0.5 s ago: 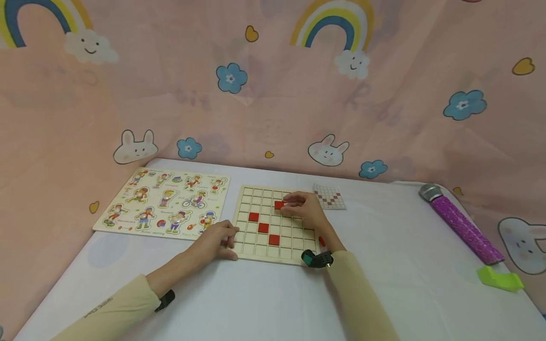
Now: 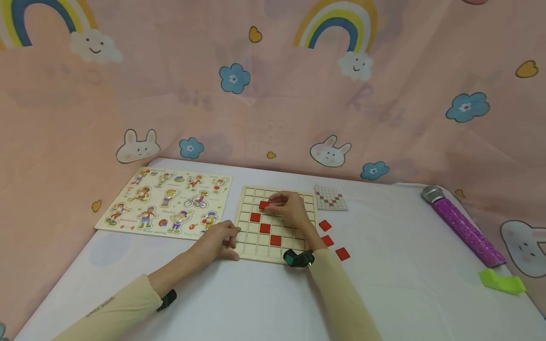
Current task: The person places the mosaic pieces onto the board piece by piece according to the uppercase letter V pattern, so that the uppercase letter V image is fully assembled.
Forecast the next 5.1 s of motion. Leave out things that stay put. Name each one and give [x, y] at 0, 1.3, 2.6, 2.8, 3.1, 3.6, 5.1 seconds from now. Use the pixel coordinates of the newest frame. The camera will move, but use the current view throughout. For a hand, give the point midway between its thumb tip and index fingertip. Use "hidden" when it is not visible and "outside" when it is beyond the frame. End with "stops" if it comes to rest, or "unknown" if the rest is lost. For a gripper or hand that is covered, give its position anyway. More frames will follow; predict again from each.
red square mosaic tile: [264, 206] [246, 207] stops
red square mosaic tile: [342, 254] [342, 254] [342, 254] [342, 254] [342, 254] [342, 254] [344, 242]
right hand: [275, 203] [258, 204] [319, 212] [337, 218] [353, 224] [357, 243] [354, 237]

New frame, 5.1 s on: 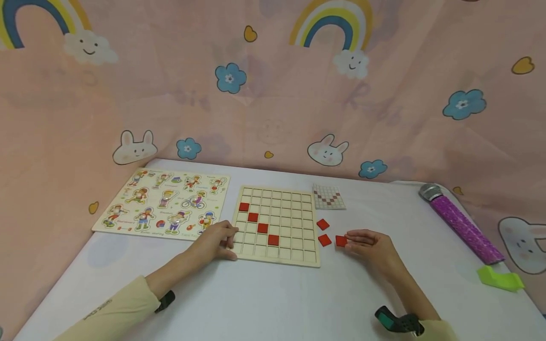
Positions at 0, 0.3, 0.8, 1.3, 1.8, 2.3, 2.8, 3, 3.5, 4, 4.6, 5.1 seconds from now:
red square mosaic tile: [341, 242] [330, 237] [311, 233] [296, 230] [290, 230] [287, 230] stops
right hand: [352, 236] [344, 233] [325, 229] [309, 227] [302, 227] [299, 228] [298, 227] [299, 227] [313, 222] [338, 218] [341, 217] [334, 220]

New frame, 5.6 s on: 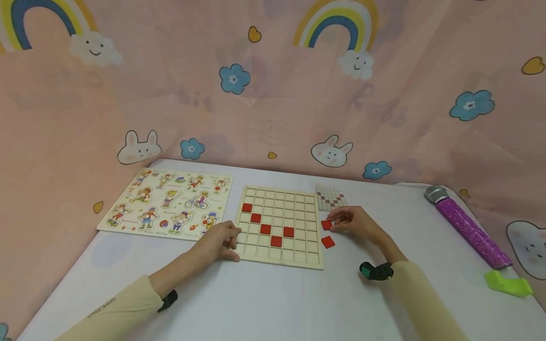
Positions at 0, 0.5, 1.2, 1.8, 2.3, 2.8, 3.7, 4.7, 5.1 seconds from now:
red square mosaic tile: [327, 224] [329, 223] [325, 222] [317, 222] [310, 223] [307, 224] [301, 223] stops
right hand: [336, 222] [339, 221] [336, 221] [327, 221] [320, 222] [317, 222] [313, 221] [321, 221] [332, 232]

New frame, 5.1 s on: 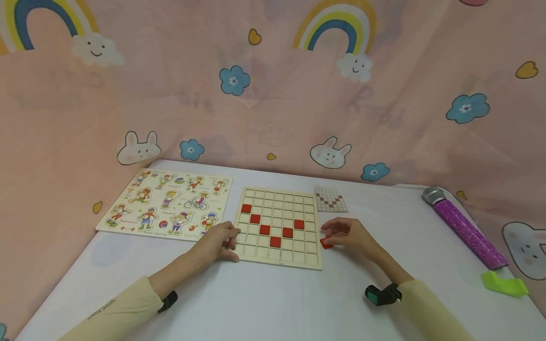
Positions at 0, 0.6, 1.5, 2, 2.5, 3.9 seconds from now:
red square mosaic tile: [326, 242] [328, 245] [334, 237] [333, 224] [325, 217] [309, 216]
right hand: [330, 233] [338, 242] [347, 235] [345, 224] [337, 215] [321, 214]

